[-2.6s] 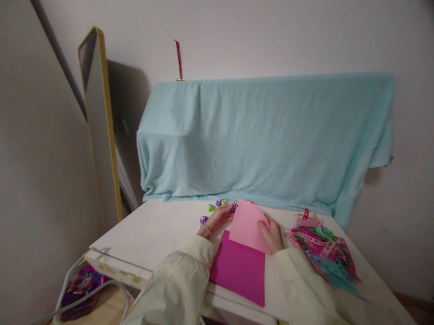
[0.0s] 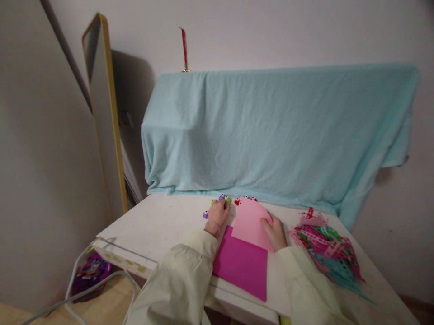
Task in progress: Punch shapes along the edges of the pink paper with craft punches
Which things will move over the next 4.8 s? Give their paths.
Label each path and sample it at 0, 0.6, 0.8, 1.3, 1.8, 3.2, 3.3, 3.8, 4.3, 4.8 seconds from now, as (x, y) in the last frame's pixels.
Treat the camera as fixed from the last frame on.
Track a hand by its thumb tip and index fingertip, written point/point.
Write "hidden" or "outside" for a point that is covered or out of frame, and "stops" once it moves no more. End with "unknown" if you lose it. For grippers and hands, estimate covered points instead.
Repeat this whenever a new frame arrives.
green craft punch: (214, 202) hidden hidden hidden hidden (229, 197) (231, 199) (235, 202) (237, 202) (218, 199)
left hand: (229, 204)/(228, 204) (223, 203)/(221, 201) (223, 203)/(220, 203) (220, 206)/(222, 203) (224, 201)/(226, 195) (229, 195)/(231, 196) (230, 196)/(234, 197) (234, 199)/(238, 197) (235, 200)/(236, 199) (226, 195)/(225, 200)

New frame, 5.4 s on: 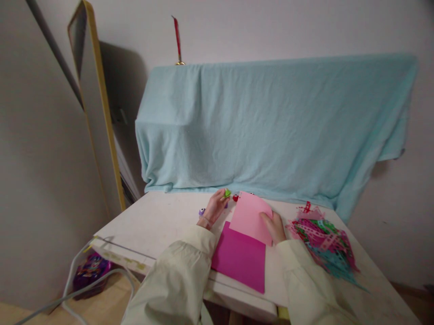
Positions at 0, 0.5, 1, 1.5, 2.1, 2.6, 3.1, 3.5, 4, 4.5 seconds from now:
green craft punch: (228, 193) (231, 195) (233, 197) (232, 197) (233, 198) (232, 197) (233, 198) (237, 201) (236, 202) (235, 204)
left hand: (225, 192)/(227, 191) (232, 197)/(233, 194) (235, 200)/(235, 195) (235, 200)/(235, 195) (236, 202)/(236, 194) (234, 200)/(235, 195) (236, 201)/(237, 195) (238, 204)/(240, 198) (239, 206)/(239, 197) (241, 207)/(242, 203)

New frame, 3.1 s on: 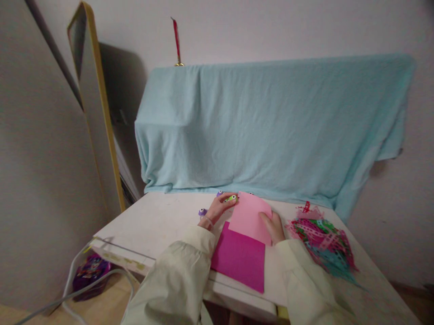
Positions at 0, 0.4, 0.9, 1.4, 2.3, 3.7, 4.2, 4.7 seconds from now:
left hand: (236, 201)/(236, 195) (238, 204)/(240, 198) (239, 206)/(239, 197) (240, 207)/(242, 203) stops

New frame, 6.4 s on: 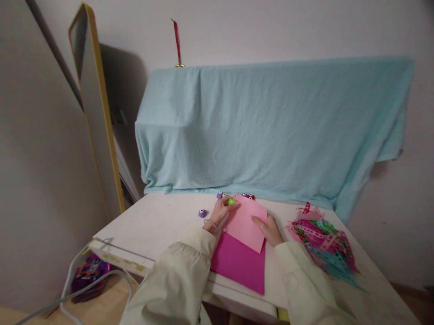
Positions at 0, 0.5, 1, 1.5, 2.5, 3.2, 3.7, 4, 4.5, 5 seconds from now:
left hand: (239, 204)/(237, 202) (236, 201)/(235, 200) (233, 197)/(233, 196) (225, 192)/(229, 196) (233, 198)/(233, 196) (232, 197)/(233, 197) (231, 197)/(234, 197) (232, 197)/(234, 197) stops
right hand: (253, 217)/(252, 215) (253, 216)/(252, 215) (256, 215)/(254, 214) (255, 216)/(254, 215) (258, 213)/(256, 210) stops

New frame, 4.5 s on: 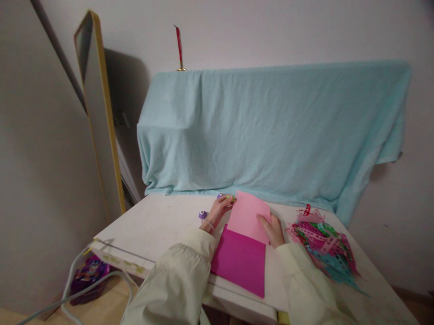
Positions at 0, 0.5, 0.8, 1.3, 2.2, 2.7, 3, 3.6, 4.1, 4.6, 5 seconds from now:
left hand: (232, 198)/(234, 199) (235, 201)/(236, 200) (237, 203)/(237, 200) (240, 207)/(240, 203) stops
right hand: (259, 214)/(257, 210) (260, 215)/(258, 210) (261, 214)/(259, 209) (261, 215)/(259, 208) (260, 215)/(259, 208) (259, 216)/(257, 212) (259, 216)/(257, 214) (258, 217)/(255, 215) stops

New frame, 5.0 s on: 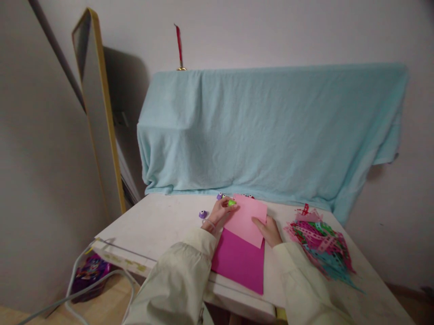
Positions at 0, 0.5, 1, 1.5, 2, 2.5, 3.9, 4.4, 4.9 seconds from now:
light pink paper sheet: (246, 220) (247, 219) (254, 214) (273, 208) (270, 208) (264, 210) (256, 213) stops
green craft punch: (231, 203) (233, 203) (230, 201) (236, 211) (237, 212) (237, 213) hidden hidden hidden
purple craft punch: (203, 215) (203, 215) (203, 215) (203, 215) (203, 215) (203, 215) (225, 198) (231, 201) (229, 203)
left hand: (239, 208)/(236, 204) (239, 207)/(237, 206) (235, 203)/(232, 201) (241, 215)/(241, 208) (241, 212)/(243, 212) (233, 202)/(234, 210) (228, 196)/(227, 199) (231, 197)/(234, 199) (228, 197)/(229, 207)
right hand: (254, 219)/(253, 217) (254, 216)/(253, 214) (261, 212)/(261, 211) (277, 210)/(284, 204) (276, 209)/(280, 205) (272, 210)/(273, 206) (264, 211)/(262, 207) (264, 212)/(262, 208) (261, 213)/(260, 210)

